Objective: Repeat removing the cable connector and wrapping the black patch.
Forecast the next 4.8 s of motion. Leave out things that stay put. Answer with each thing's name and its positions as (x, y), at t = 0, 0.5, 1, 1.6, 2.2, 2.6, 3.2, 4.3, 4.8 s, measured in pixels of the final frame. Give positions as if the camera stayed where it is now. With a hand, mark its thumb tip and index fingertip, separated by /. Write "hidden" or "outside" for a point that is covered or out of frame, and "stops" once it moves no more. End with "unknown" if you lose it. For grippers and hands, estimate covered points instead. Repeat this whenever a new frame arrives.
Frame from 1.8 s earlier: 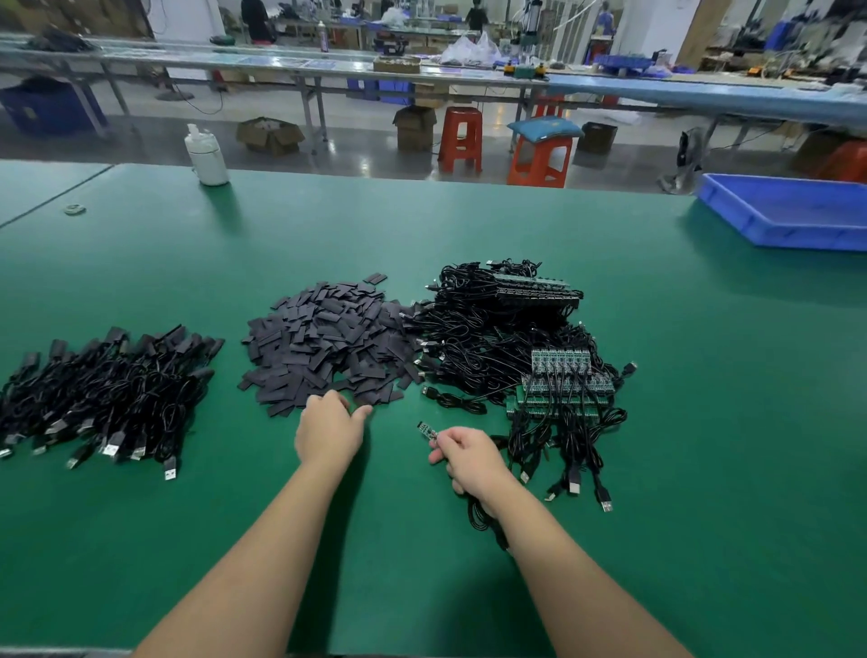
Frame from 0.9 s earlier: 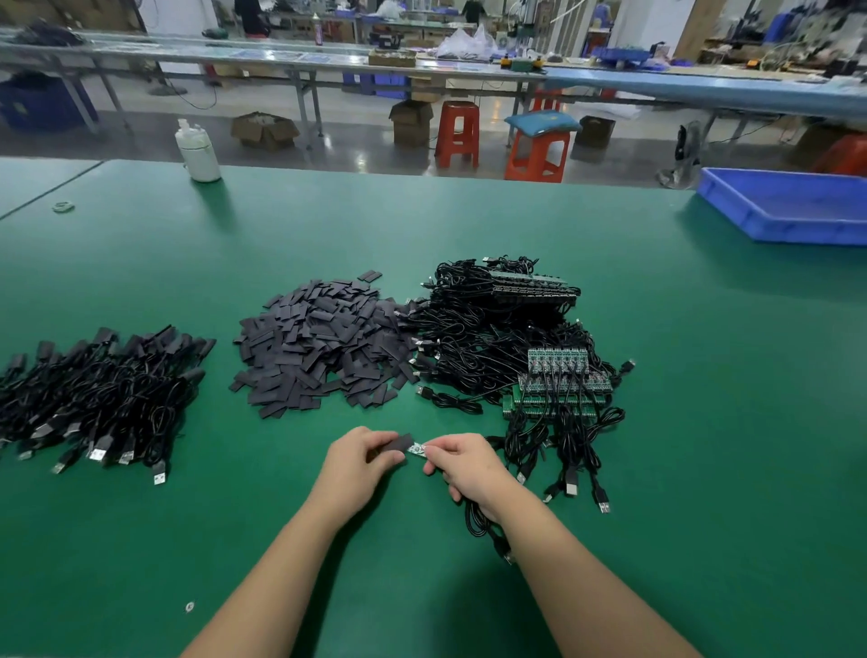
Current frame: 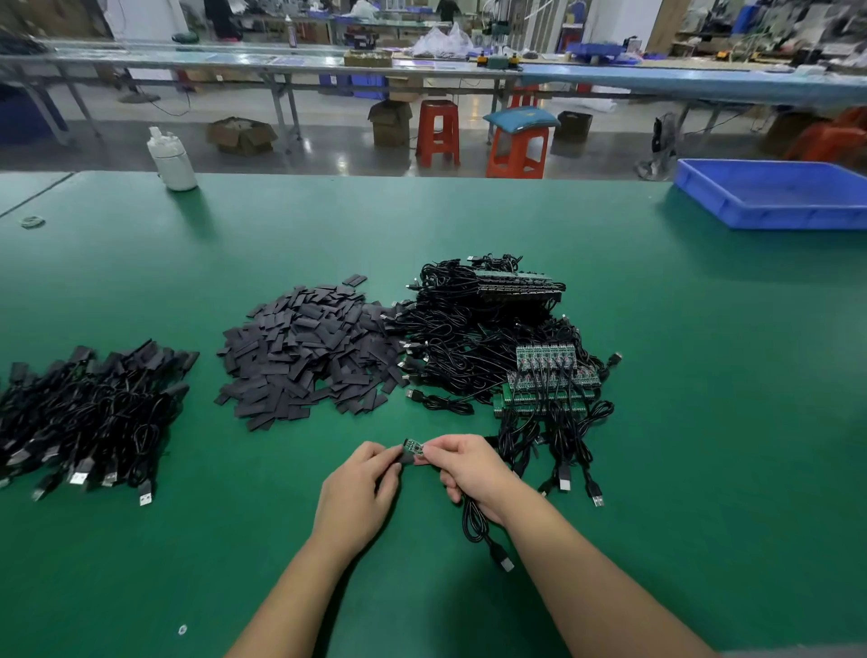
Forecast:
flat black sleeve: (405, 456) (400, 456) (393, 461) (396, 460) (394, 466) (390, 469) (393, 475) (412, 470) (415, 472)
left hand: (395, 465)/(402, 450) (405, 466)/(402, 452) (388, 468)/(389, 457) (394, 468)/(394, 454) (392, 466)/(397, 454) (389, 468)/(392, 456) (393, 474)/(396, 460) (410, 464)/(417, 458) (414, 473)/(423, 463)
right hand: (424, 450)/(417, 454) (417, 455)/(409, 461) (428, 455)/(421, 467) (424, 462)/(417, 475) (419, 469)/(414, 483) (418, 473)/(413, 487) (417, 473)/(412, 486) (420, 469)/(407, 473) (422, 470)/(409, 478)

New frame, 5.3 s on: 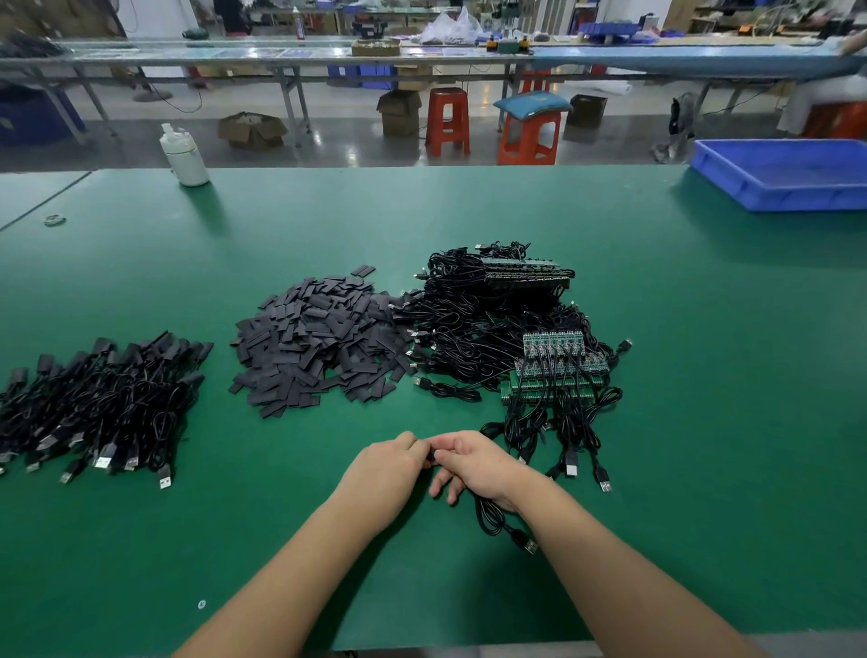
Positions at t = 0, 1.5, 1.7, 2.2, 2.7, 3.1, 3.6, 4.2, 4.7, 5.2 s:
black USB cable with circuit board: (486, 513) (484, 512) (461, 506) (366, 460) (164, 443) hidden hidden hidden hidden hidden
black USB cable with circuit board: hidden hidden hidden hidden hidden hidden hidden (474, 404) (464, 465) (454, 486)
flat black sleeve: (429, 456) (423, 441) (426, 422) (380, 370) hidden hidden hidden hidden hidden hidden
circuit board strip with attached cables: (553, 343) (553, 343) (553, 343) (553, 343) (553, 343) (548, 346) (547, 340) (577, 342) (569, 347) (569, 347)
left hand: (414, 461)/(424, 444) (413, 443)/(425, 429) (415, 429)/(407, 405) (380, 414)/(383, 424) (181, 401)/(141, 407) (342, 361)/(349, 353) (527, 345)/(522, 361) (472, 329)/(463, 352) (413, 374)/(416, 382) (359, 409)/(357, 392)
right hand: (436, 456)/(415, 453) (438, 450)/(420, 455) (430, 438)/(416, 438) (392, 388)/(387, 384) (477, 380)/(466, 380) (555, 355)/(549, 326) (536, 335)/(533, 337) (551, 329)/(554, 312) (419, 392)/(410, 396) (410, 427)/(405, 429)

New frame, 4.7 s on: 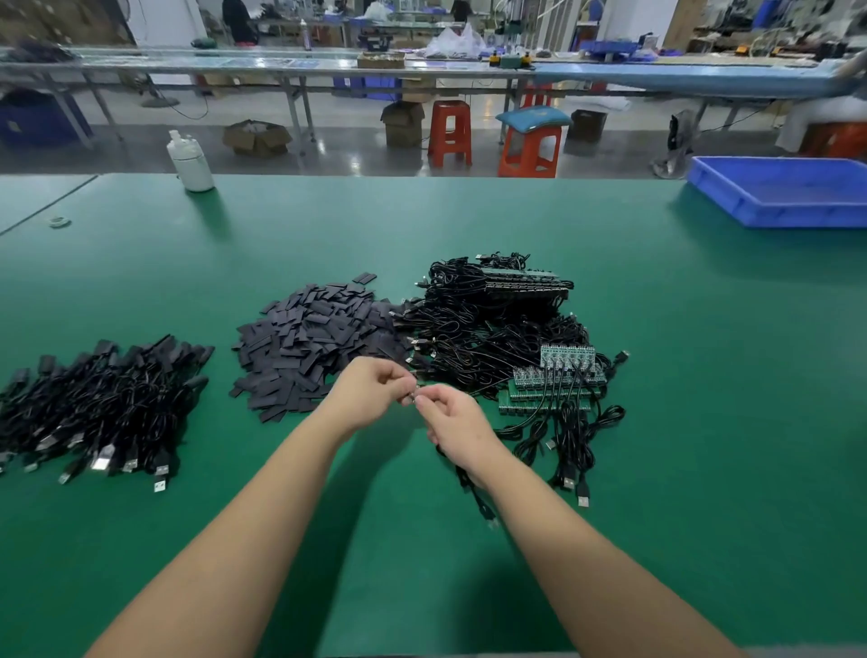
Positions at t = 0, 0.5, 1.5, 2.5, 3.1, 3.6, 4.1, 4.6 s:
black USB cable with circuit board: (462, 472) (451, 494) (455, 496) (460, 501) stops
flat black sleeve: hidden hidden (355, 421) (368, 455) (379, 446) (381, 445) (390, 447) (404, 448)
left hand: (413, 381)/(415, 389) (358, 415)/(356, 398) (357, 425)/(345, 417) (373, 460)/(367, 449) (378, 452)/(380, 437) (379, 452)/(381, 434) (389, 455)/(395, 440) (402, 451)/(410, 443)
right hand: (419, 399)/(410, 403) (408, 434)/(404, 435) (411, 442)/(409, 442) (411, 448)/(408, 445) stops

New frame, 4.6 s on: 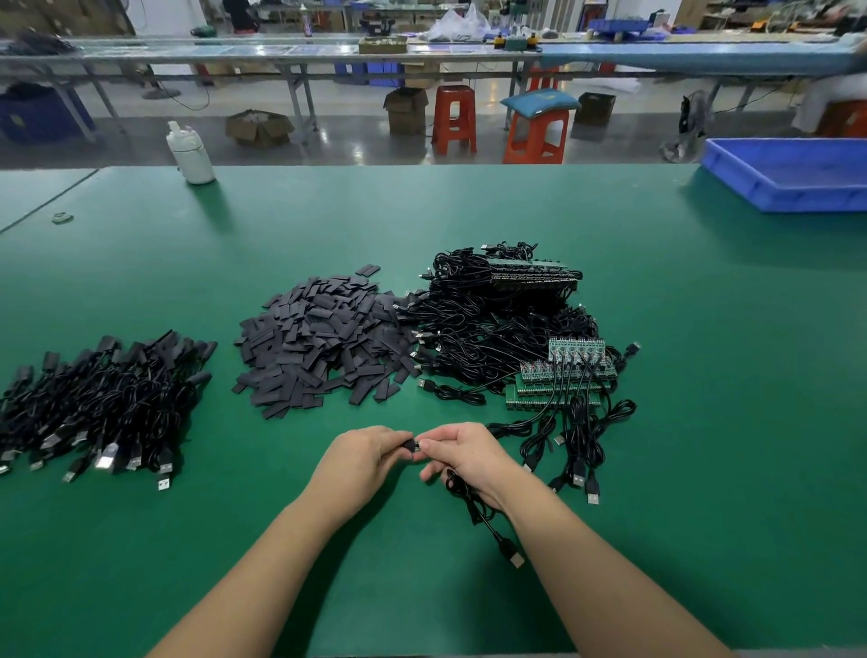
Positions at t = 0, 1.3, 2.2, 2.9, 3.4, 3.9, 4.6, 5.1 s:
black USB cable with circuit board: (469, 498) (466, 502) (466, 505) (467, 504) (465, 504) (465, 506) (422, 478) (169, 437)
left hand: (407, 447)/(415, 440) (400, 452)/(405, 443) (405, 455)/(408, 437) (398, 462)/(410, 445) (390, 464)/(403, 449) (394, 462)/(406, 447) (402, 433)/(413, 438) (164, 379)/(159, 393)
right hand: (420, 445)/(416, 444) (416, 446)/(411, 444) (416, 451)/(408, 452) (415, 454)/(415, 454) (412, 456)/(414, 459) (414, 456)/(417, 460) (389, 397)/(389, 393) (521, 349)/(512, 338)

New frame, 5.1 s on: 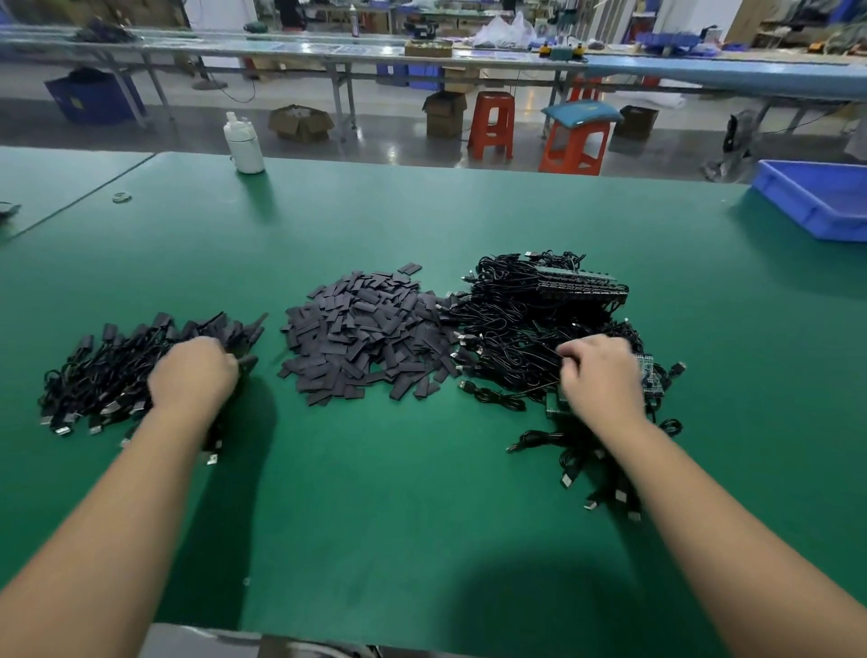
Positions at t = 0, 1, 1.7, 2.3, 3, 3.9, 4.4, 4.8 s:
black USB cable with circuit board: hidden (579, 441) (580, 442) (547, 436) (540, 501) (546, 513) stops
left hand: (220, 358)/(213, 370) (600, 369)/(587, 389) (575, 342)/(572, 371) (511, 348)/(504, 357) (406, 386)/(385, 390) (463, 438)/(465, 419) (457, 438)/(464, 428) (458, 440)/(464, 427)
right hand: (569, 358)/(560, 346) (615, 358)/(612, 358) (606, 347)/(605, 353) (508, 360)/(497, 360) (478, 427)/(474, 424) (488, 435)/(483, 433) stops

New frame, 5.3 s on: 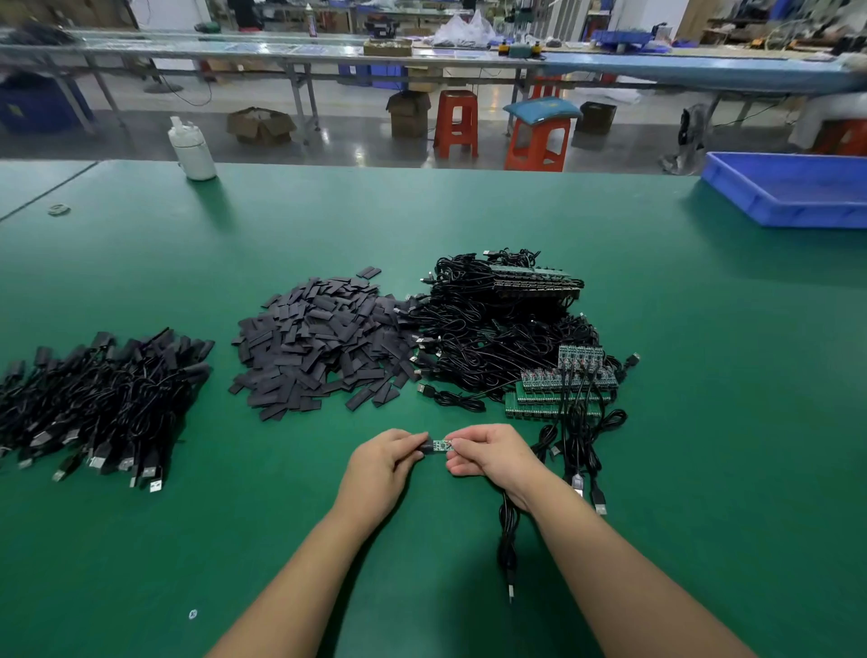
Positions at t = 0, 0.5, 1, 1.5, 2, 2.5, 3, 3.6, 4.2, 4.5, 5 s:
left hand: (419, 450)/(427, 434) (422, 448)/(426, 428) (431, 449)/(440, 429) (429, 445)/(435, 431) (435, 445)/(443, 435) (431, 439)/(439, 431) (433, 444)/(440, 439) (432, 452)/(436, 437) (425, 454)/(438, 452) stops

